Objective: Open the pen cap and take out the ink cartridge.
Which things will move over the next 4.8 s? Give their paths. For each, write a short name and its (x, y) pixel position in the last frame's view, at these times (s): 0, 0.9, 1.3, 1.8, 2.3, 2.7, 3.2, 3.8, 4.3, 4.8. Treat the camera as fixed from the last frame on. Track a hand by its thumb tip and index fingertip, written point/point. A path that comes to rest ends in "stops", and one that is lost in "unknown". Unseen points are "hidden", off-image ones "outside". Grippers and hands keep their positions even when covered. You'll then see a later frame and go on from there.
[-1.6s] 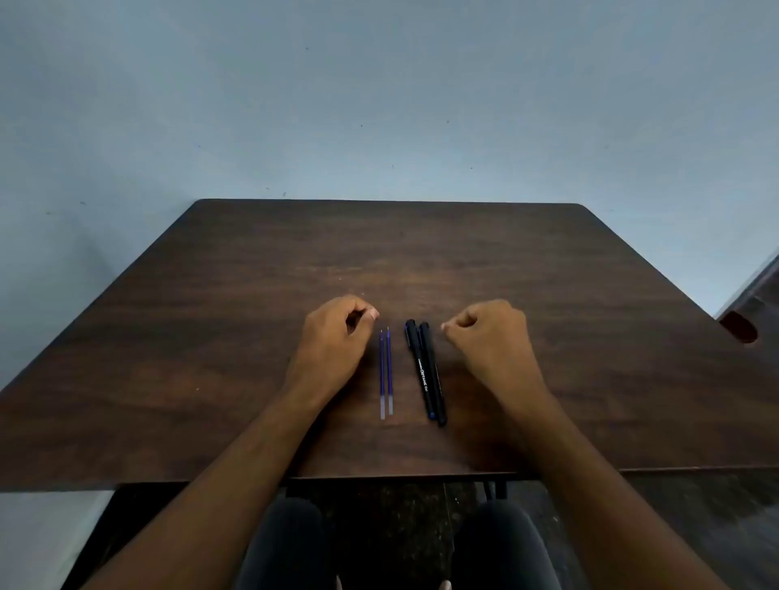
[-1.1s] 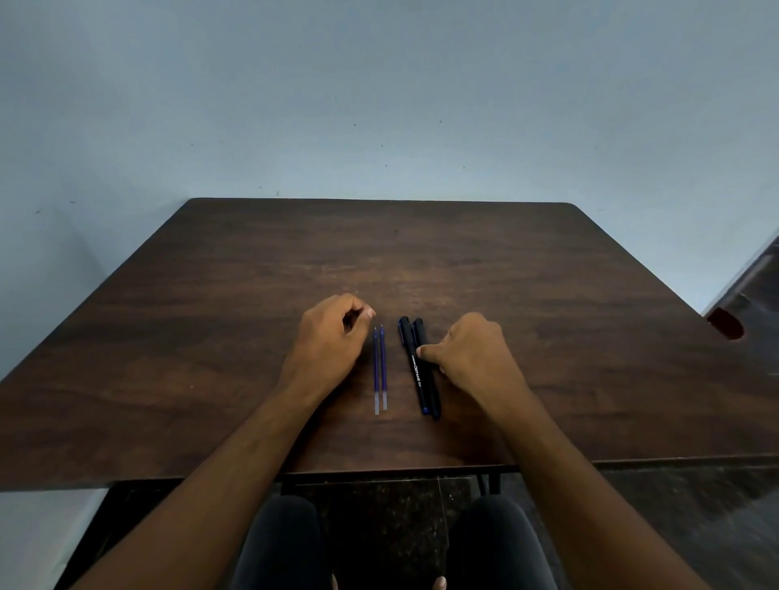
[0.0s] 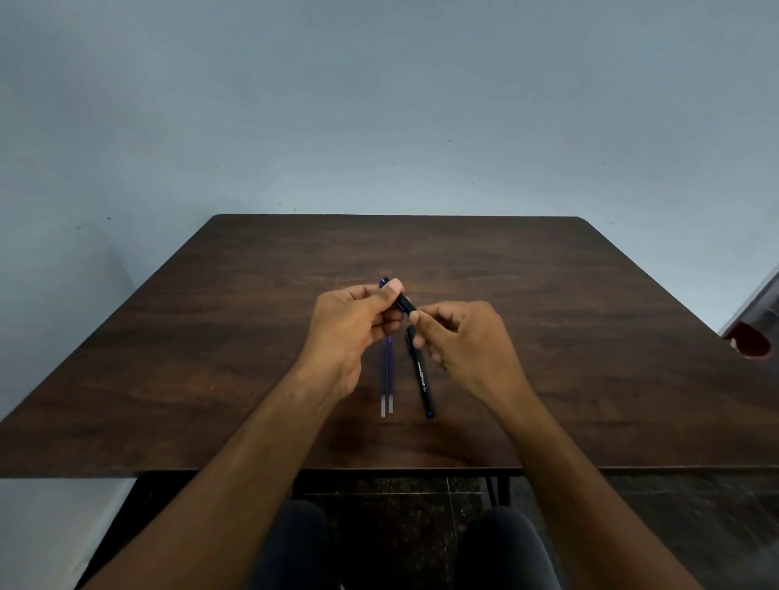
black pen barrel: (416, 317) (415, 327) (423, 333) (421, 343) (408, 348) (400, 362) (399, 348) (407, 340) (406, 339) (409, 348)
black pen cap with blue clip: (396, 296) (375, 299) (337, 315) (330, 355) stops
blue and black pen tip section: hidden hidden (381, 307) (378, 317) (370, 320) (369, 320) (362, 314) (357, 312) (360, 308) (374, 304)
left hand: (397, 288)/(401, 298) (366, 284)/(373, 293) (343, 300)/(333, 314) (349, 333)/(321, 353) (334, 316)/(319, 335) (369, 313)/(383, 311) (379, 299)/(376, 326) (377, 293)/(367, 320) (375, 302)/(377, 309) (374, 308)/(388, 292)
right hand: (416, 314)/(408, 329) (393, 308)/(390, 329) (396, 320)/(394, 347) (398, 331)/(390, 356) (389, 333)/(377, 351) (390, 331)/(380, 358) (382, 327)/(377, 355) (378, 324)/(370, 340) (381, 324)/(371, 333) (393, 324)/(383, 325)

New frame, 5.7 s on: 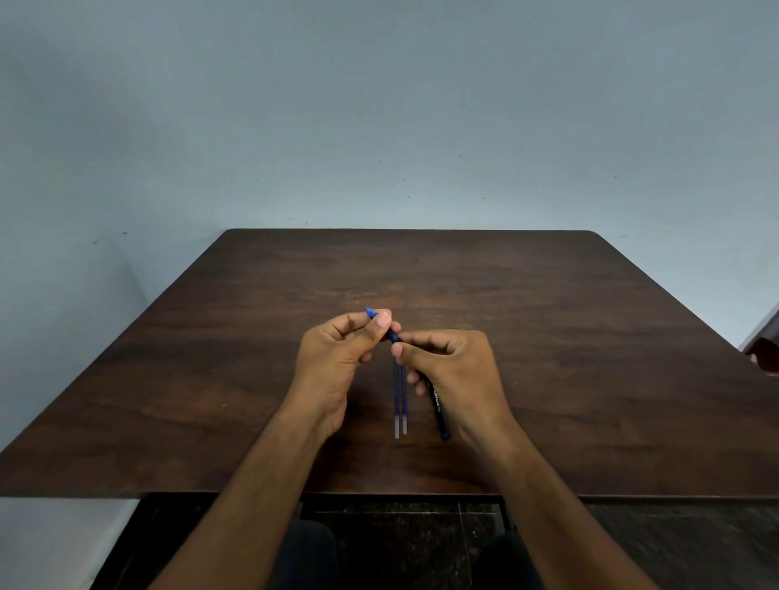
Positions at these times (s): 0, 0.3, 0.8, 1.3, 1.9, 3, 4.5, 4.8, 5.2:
black pen barrel: (417, 364) (419, 363) (418, 371) (423, 372) (419, 373) (413, 368) (397, 354) (387, 349) (378, 359)
blue and black pen tip section: (380, 322) (379, 320) (366, 311) (332, 363) (337, 392) (334, 404) stops
blue ink cartridge: hidden hidden (389, 339) (392, 332) (384, 335) (380, 331) (380, 303) (405, 300) (420, 290)
left hand: (389, 317)/(391, 317) (392, 308)/(389, 321) (373, 296)/(376, 308) (348, 357)/(334, 344) (355, 400)/(335, 394) (387, 324)/(385, 328) (412, 353)/(390, 326) (398, 357)/(390, 339) (388, 364)/(384, 349)
right hand: (396, 345)/(396, 335) (396, 342)/(394, 329) (400, 343)/(395, 346) (406, 342)/(403, 359) (399, 344)/(394, 358) (393, 337)/(389, 349) (391, 310)/(387, 308) (407, 307)/(406, 309) (431, 277)/(429, 281)

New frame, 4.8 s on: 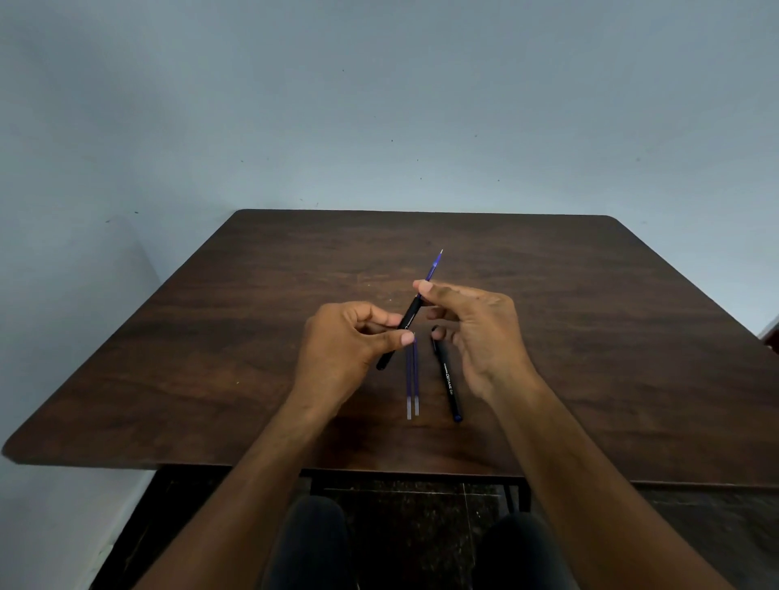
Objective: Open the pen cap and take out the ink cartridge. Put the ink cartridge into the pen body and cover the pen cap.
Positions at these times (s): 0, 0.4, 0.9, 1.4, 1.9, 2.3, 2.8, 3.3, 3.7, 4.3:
black pen barrel: (400, 331) (391, 340) (390, 337) (409, 338) (432, 346) (430, 344) (423, 341) (406, 338) (365, 332) (353, 339)
blue ink cartridge: (428, 276) (445, 266) (474, 269) (521, 333) (534, 365) (537, 369) (535, 369) (534, 371) (522, 381) (522, 381)
left hand: (411, 339)/(404, 321) (401, 346)/(398, 330) (399, 340)/(396, 327) (415, 340)/(415, 327) (432, 351)/(433, 337) (430, 350)/(432, 334) (426, 347)/(426, 332) (410, 341)/(408, 327) (372, 336)/(365, 319) (357, 341)/(353, 323)
right hand: (421, 288)/(420, 291) (447, 259)/(445, 263) (474, 252)/(474, 259) (504, 313)/(505, 321) (510, 343)/(521, 355) (501, 351)/(521, 354) (494, 352)/(529, 353) (494, 353)/(530, 353) (450, 329)/(468, 333) (410, 347)/(430, 340)

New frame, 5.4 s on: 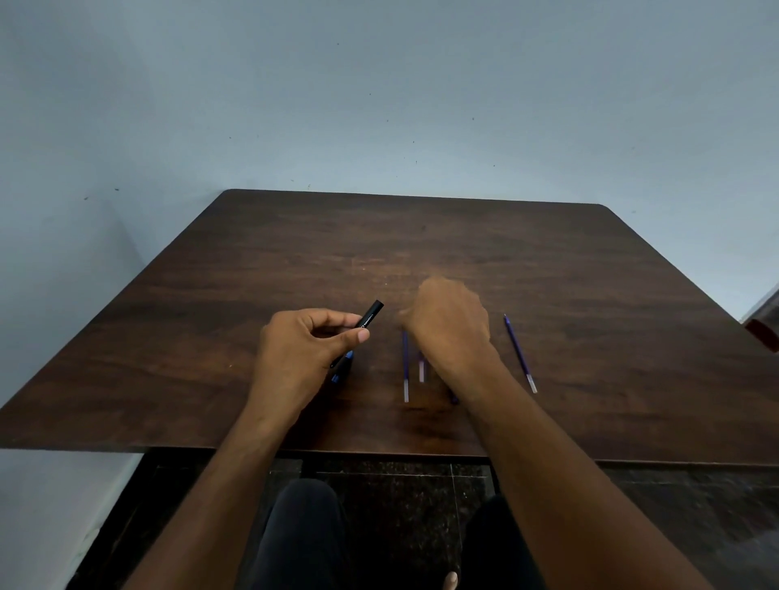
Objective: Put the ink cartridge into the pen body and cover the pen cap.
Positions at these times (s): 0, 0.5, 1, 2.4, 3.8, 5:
black pen barrel: (359, 327) (358, 331) (357, 328) (345, 319) (306, 328) (312, 328)
blue and black pen tip section: (342, 367) (342, 367) (342, 367) (342, 367) (345, 374) (380, 290)
blue ink cartridge: (421, 352) (420, 267) (414, 266) (371, 289) (344, 302) (351, 306)
left hand: (365, 333)/(360, 317) (356, 335)/(355, 321) (356, 332)/(355, 320) (346, 324)/(346, 312) (314, 337)/(313, 312) (321, 335)/(320, 311)
right hand: (404, 311)/(416, 313) (425, 258)/(430, 270) (419, 257)/(421, 266) (383, 271)/(383, 280) (339, 364)/(353, 373) (382, 290)/(378, 293)

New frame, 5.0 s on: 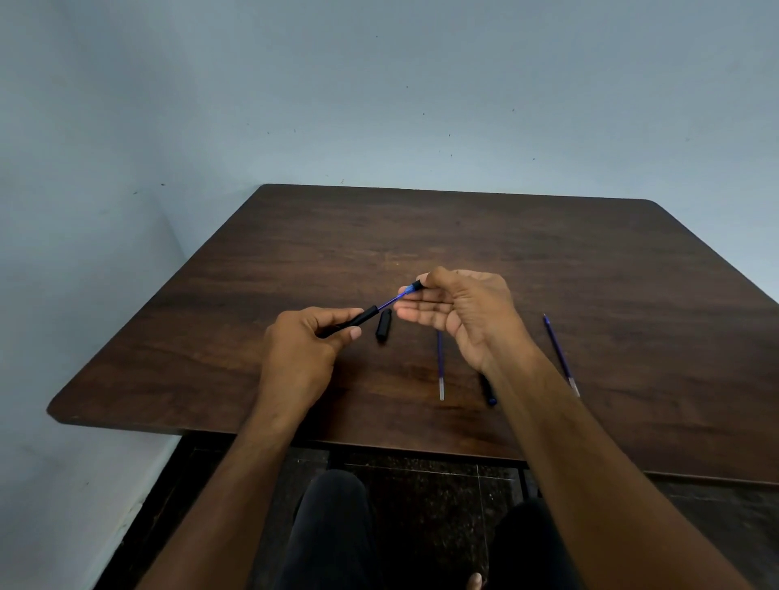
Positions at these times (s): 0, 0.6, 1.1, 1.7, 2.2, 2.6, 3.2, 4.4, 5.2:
blue and black pen tip section: (417, 286) (406, 296) (398, 299) (401, 305) (396, 303) (400, 301) (403, 307) (392, 307) (386, 301)
left hand: (357, 329)/(356, 305) (360, 330)/(363, 306) (362, 328)/(363, 305) (368, 331)/(371, 307) (365, 330)/(367, 307) (365, 329)/(368, 305) (369, 335)/(373, 311) (360, 332)/(362, 308) (359, 327)/(356, 303)
right hand: (419, 286)/(415, 289) (408, 294)/(406, 300) (395, 302)/(393, 307) (389, 285)/(402, 315) (396, 295)/(406, 305) (395, 275)/(406, 307) (397, 282)/(418, 316) (394, 300)/(401, 308) (392, 291)/(395, 298)

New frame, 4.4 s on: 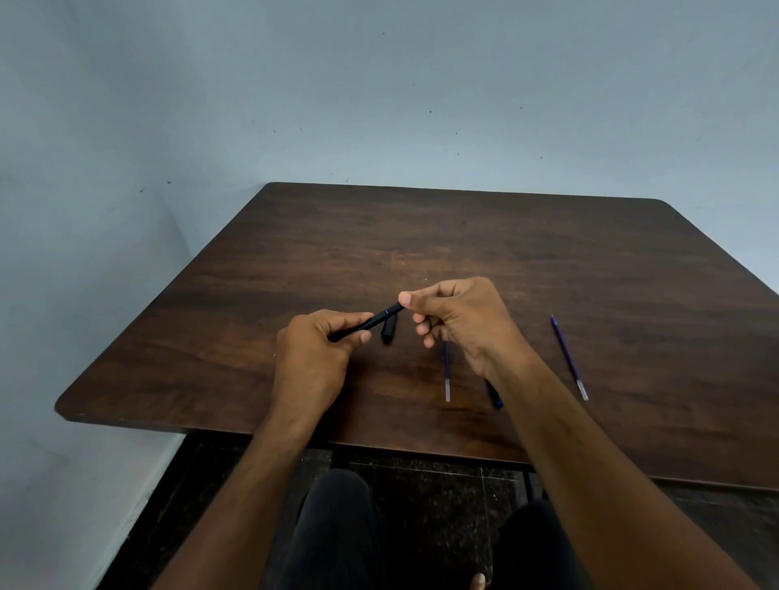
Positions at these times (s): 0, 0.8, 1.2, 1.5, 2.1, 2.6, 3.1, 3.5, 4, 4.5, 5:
black pen barrel: (358, 327) (351, 320) (325, 324) (320, 324) (333, 324) (335, 324) (344, 320) (357, 320) (361, 321) (359, 325) (356, 327)
black pen cap with blue clip: (389, 328) (389, 328) (389, 328) (385, 332) (413, 282) (410, 283) (405, 286) (405, 284) (408, 287) (403, 292) (396, 293)
blue and black pen tip section: (398, 307) (393, 301) (368, 299) (361, 299) (375, 301) (377, 300) hidden hidden hidden hidden hidden
left hand: (366, 332)/(368, 308) (365, 327)/(362, 302) (336, 329)/(333, 304) (331, 329)/(329, 305) (342, 331)/(341, 306) (347, 328)/(344, 304) (359, 325)/(357, 300) (370, 322)/(367, 303) (372, 323)/(368, 304) (370, 327)/(365, 308) (367, 328)/(363, 310)
right hand: (400, 300)/(407, 308) (398, 291)/(402, 297) (373, 314)/(395, 320) (382, 320)/(397, 316) (414, 277)/(412, 283) (408, 278)/(406, 285) (403, 284)/(401, 291) (403, 279)/(401, 288) (405, 282)/(403, 293) (399, 289)/(397, 299) (395, 289)/(392, 300)

